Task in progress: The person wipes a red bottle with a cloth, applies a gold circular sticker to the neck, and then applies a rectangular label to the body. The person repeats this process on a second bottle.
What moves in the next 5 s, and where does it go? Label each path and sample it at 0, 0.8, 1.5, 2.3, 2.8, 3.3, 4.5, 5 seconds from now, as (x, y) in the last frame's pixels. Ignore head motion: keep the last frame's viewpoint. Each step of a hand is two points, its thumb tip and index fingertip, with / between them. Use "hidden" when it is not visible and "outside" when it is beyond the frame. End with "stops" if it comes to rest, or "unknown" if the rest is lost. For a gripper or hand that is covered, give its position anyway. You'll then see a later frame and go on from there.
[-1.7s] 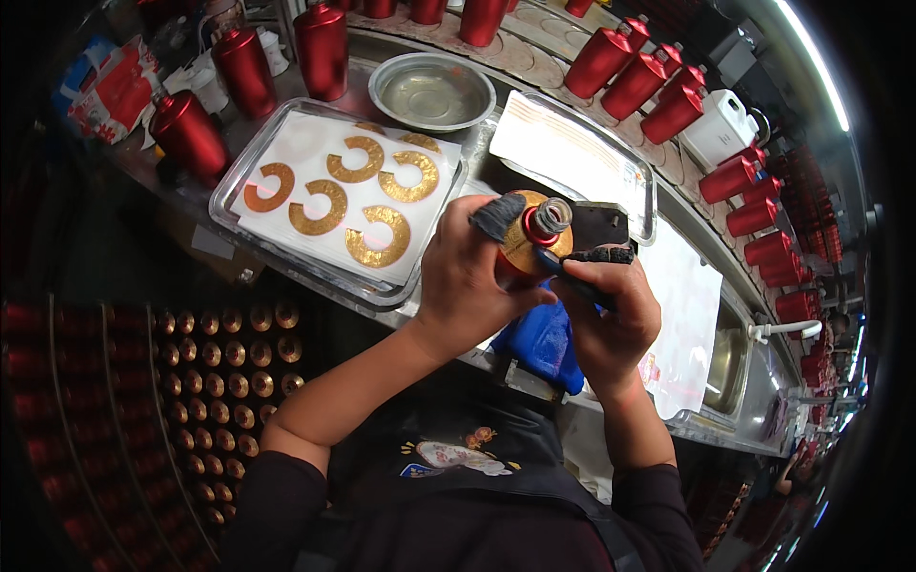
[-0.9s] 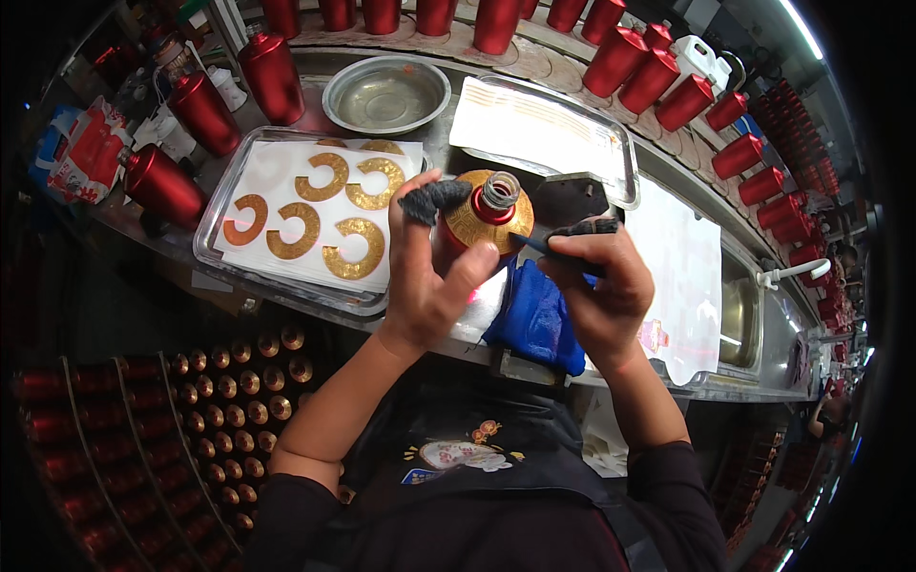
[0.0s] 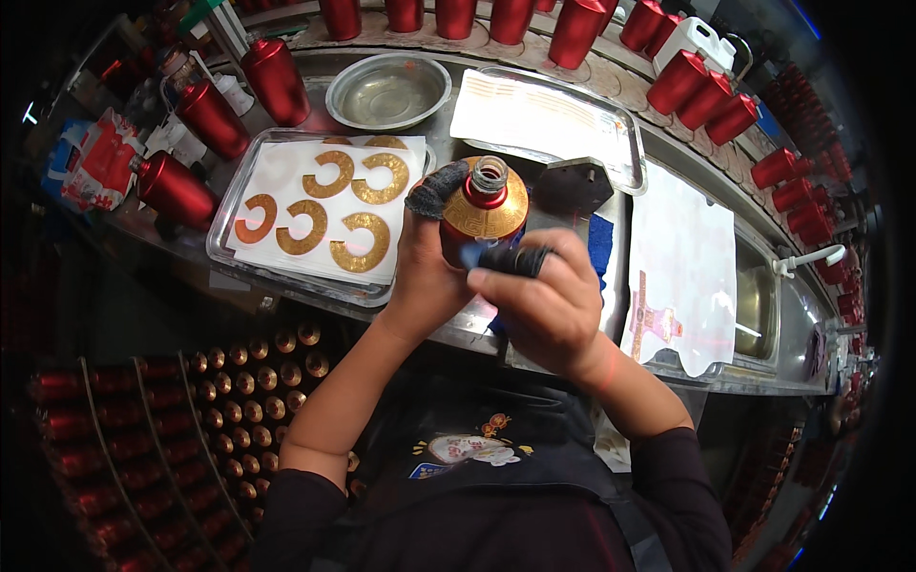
red bottle: (482, 217) (461, 214) (478, 217) (479, 229) (555, 242) (567, 271) stops
dark blue scraper: (490, 257) (546, 179) (538, 164) (558, 169) (626, 340) (605, 369) (626, 318) (661, 197)
thin gold strip decal: hidden hidden hidden hidden hidden hidden (519, 101) (549, 183)
left hand: (508, 258)/(458, 177) (478, 264)/(466, 173) (500, 276)/(475, 168) (504, 282)/(461, 181) (593, 220)/(523, 173) (611, 244)/(538, 205) (458, 100)/(431, 81) (633, 112)/(626, 83)
right hand: (497, 282)/(485, 274) (526, 156)/(532, 146) (515, 156)/(517, 142) (546, 175)/(549, 153) (607, 298)/(601, 275) (581, 323)/(591, 279) (615, 292)/(627, 249) (635, 151)/(626, 114)

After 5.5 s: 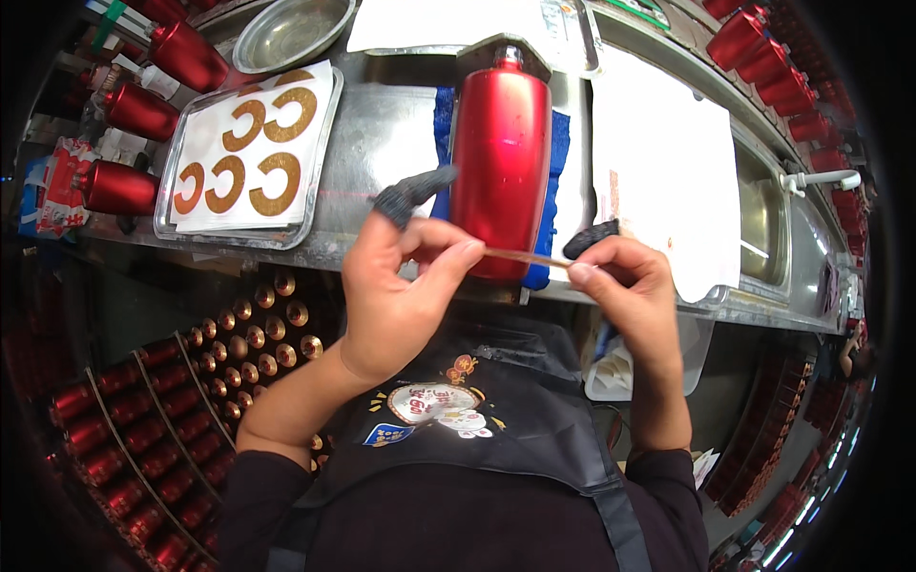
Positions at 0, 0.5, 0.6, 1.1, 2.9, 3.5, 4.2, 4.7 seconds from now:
dark blue scraper: (603, 337) (584, 333) (588, 337) (595, 329) (585, 323) (572, 315) (565, 312) (580, 340)
thin gold strip decal: (525, 259) (510, 257) (512, 256) (522, 256) (518, 251) (507, 242) (504, 246) (501, 250)
left hand: (477, 236)/(448, 168) (452, 247)/(422, 198) (466, 257)/(436, 191) (473, 266)/(442, 177) (479, 244)/(434, 167) (459, 281)/(461, 250) (501, 257)/(510, 236) (450, 281)/(445, 238)
right hand: (575, 258)/(579, 263) (562, 264)/(570, 272) (564, 265)/(572, 272) (574, 259)/(581, 270) (569, 254)/(575, 263) (556, 247)/(564, 256) (539, 250)/(549, 255) (552, 264)/(563, 271)

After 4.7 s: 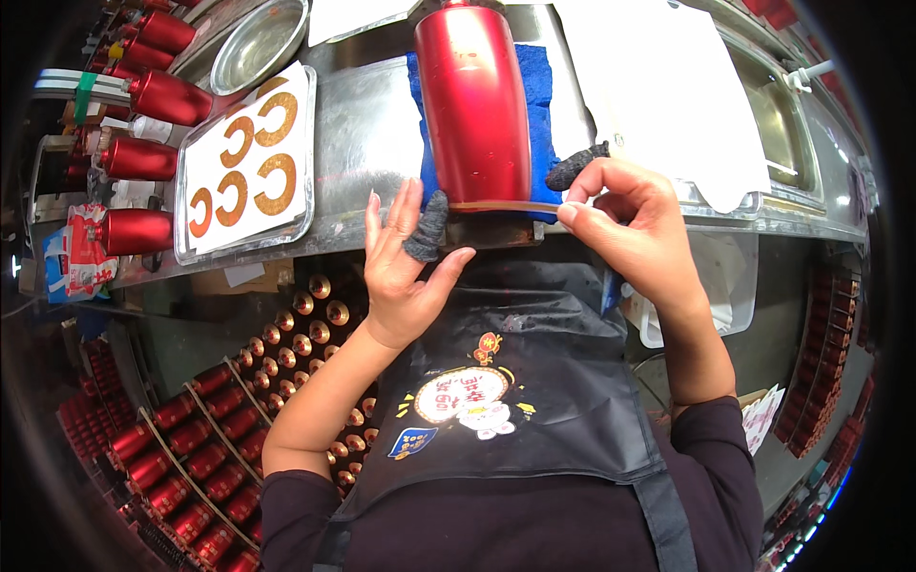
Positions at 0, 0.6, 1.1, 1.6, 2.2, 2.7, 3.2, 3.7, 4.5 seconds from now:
dark blue scraper: (611, 290) (603, 263) (601, 273) (608, 265) (603, 275) (603, 264) (597, 275) (595, 266) (589, 267)
thin gold strip decal: (504, 206) (519, 195) (497, 202) (512, 197) (498, 204) stops
left hand: (466, 254)/(448, 208) (486, 231)/(499, 200) (463, 238)/(440, 181) (485, 237)/(481, 215) (462, 242)/(444, 194) (490, 225)/(519, 188) (464, 248)/(444, 201) (495, 216)/(514, 179) (467, 232)/(478, 202)
right hand: (562, 211)/(577, 216) (556, 194)/(568, 196) (552, 206)/(564, 213) (558, 200)/(566, 202) (554, 203)/(562, 210) (552, 198)/(560, 204) (549, 204)/(557, 211) (546, 199)/(552, 205) (545, 197)/(553, 206)

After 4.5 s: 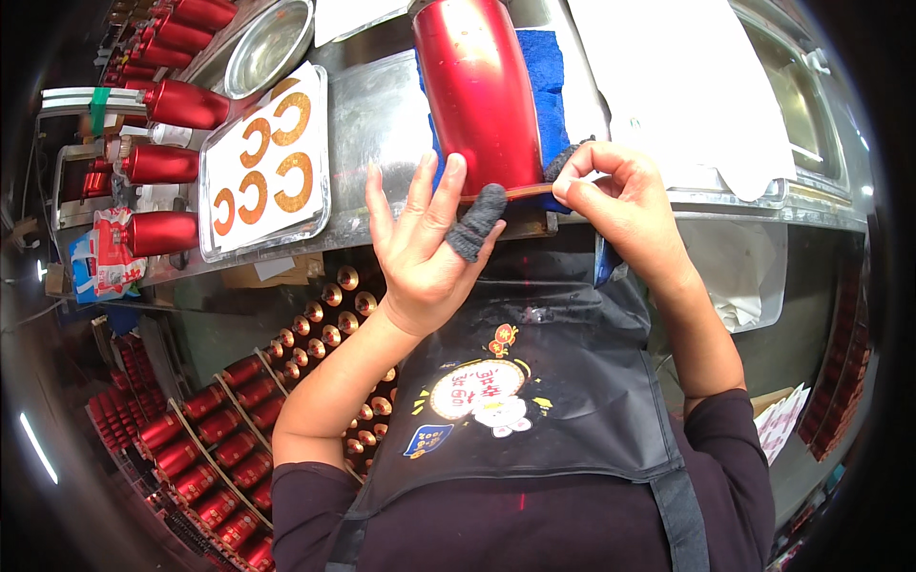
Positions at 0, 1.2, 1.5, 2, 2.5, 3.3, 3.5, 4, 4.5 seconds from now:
red bottle: (479, 93) (479, 93) (479, 93) (479, 93) (479, 93) (479, 93) (479, 93) (479, 93) (455, 73)
dark blue scraper: (605, 259) (539, 273) (523, 277) (534, 282) (522, 281) (518, 279) (523, 279) (529, 258) hidden
thin gold strip decal: (512, 192) (482, 203) (512, 197) (480, 205) (509, 200) (506, 198) (479, 200) (467, 191) hidden
left hand: (482, 224)/(489, 193) (453, 192)/(427, 140) (463, 194)/(439, 144) (453, 199)/(429, 152) (455, 201)/(441, 164) (465, 255)/(447, 211) (464, 251)/(449, 206) (476, 228)/(473, 198) (478, 181)/(494, 125)
right hand: (558, 187)/(567, 196) (493, 191)/(544, 162) (483, 193)/(539, 154) (488, 201)/(538, 162) (481, 202)/(535, 156) (482, 200)/(528, 158) (492, 192)/(529, 159) (522, 172)/(521, 157) (515, 242)/(500, 219)

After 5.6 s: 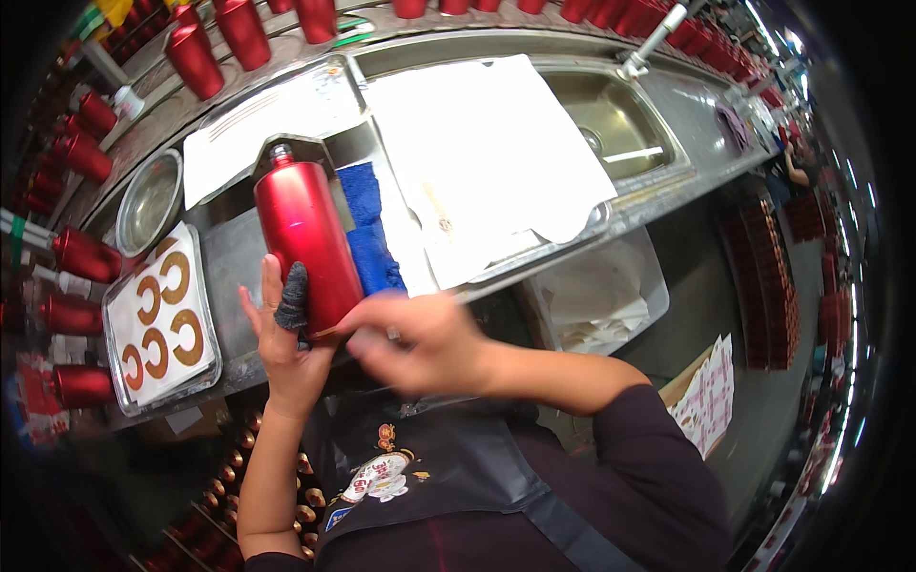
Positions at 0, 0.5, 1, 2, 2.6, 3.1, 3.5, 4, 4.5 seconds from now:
red bottle: (306, 240) (316, 253) (329, 263) (314, 244) (314, 244) (314, 244) (313, 245) (313, 244) (321, 246)
dark blue scraper: hidden (521, 156) (496, 114) (499, 130) (376, 187) (430, 308) (427, 308) hidden hidden
thin gold strip decal: (326, 337) (348, 339) (361, 353) (346, 333) (346, 333) (346, 333) (350, 333) (346, 336) (356, 340)
gold-lettered label decal: (455, 214) (468, 177) (462, 134) (401, 133) (319, 240) (324, 250) (324, 247) (322, 250) (330, 253)
left hand: (335, 320)/(301, 266) (353, 332)/(314, 277) (368, 340)/(336, 292) (335, 269)/(271, 214) (301, 303)/(285, 283) (274, 297)/(241, 256) (325, 306)/(287, 238) (322, 307)/(272, 238) (341, 315)/(295, 239)
right hand: (379, 326)/(367, 310) (476, 143)/(507, 123) (461, 101)/(477, 74) (426, 80)/(428, 69) (314, 150)/(314, 139) (362, 285)/(362, 181) (363, 288)/(342, 207) (352, 298)/(323, 214) (366, 298)/(344, 204)

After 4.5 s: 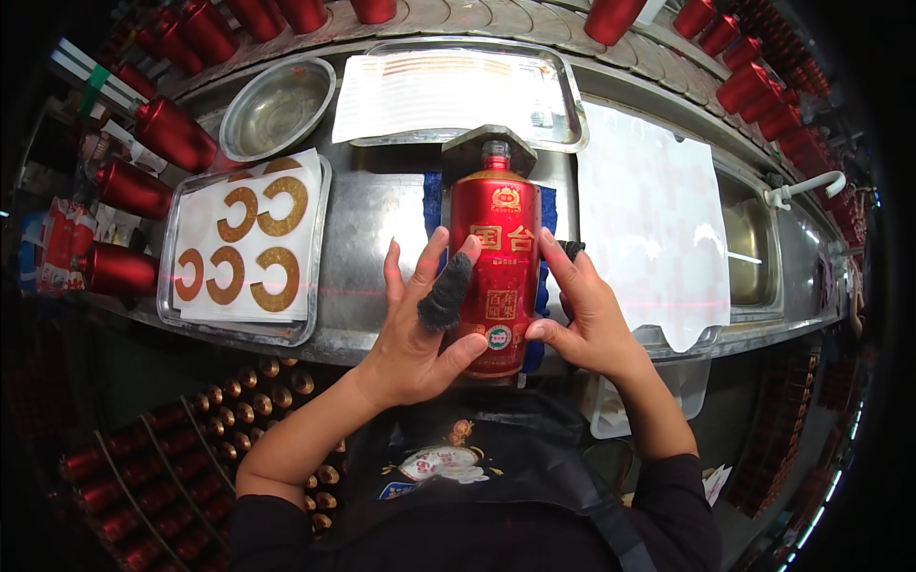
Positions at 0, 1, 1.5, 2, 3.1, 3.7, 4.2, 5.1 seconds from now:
dark blue scraper: hidden (581, 380) hidden hidden hidden (602, 280) (594, 244) (565, 153)
left hand: (484, 343)/(478, 254) (482, 346)/(464, 250) (486, 343)/(482, 254) (470, 325)/(440, 225) unknown
right hand: (516, 338)/(530, 232) (552, 319)/(554, 301) (508, 337)/(515, 249) (509, 321)/(522, 233) (508, 325)/(517, 235) (602, 291)/(614, 248) (495, 258)/(468, 230) (531, 202)/(524, 174)

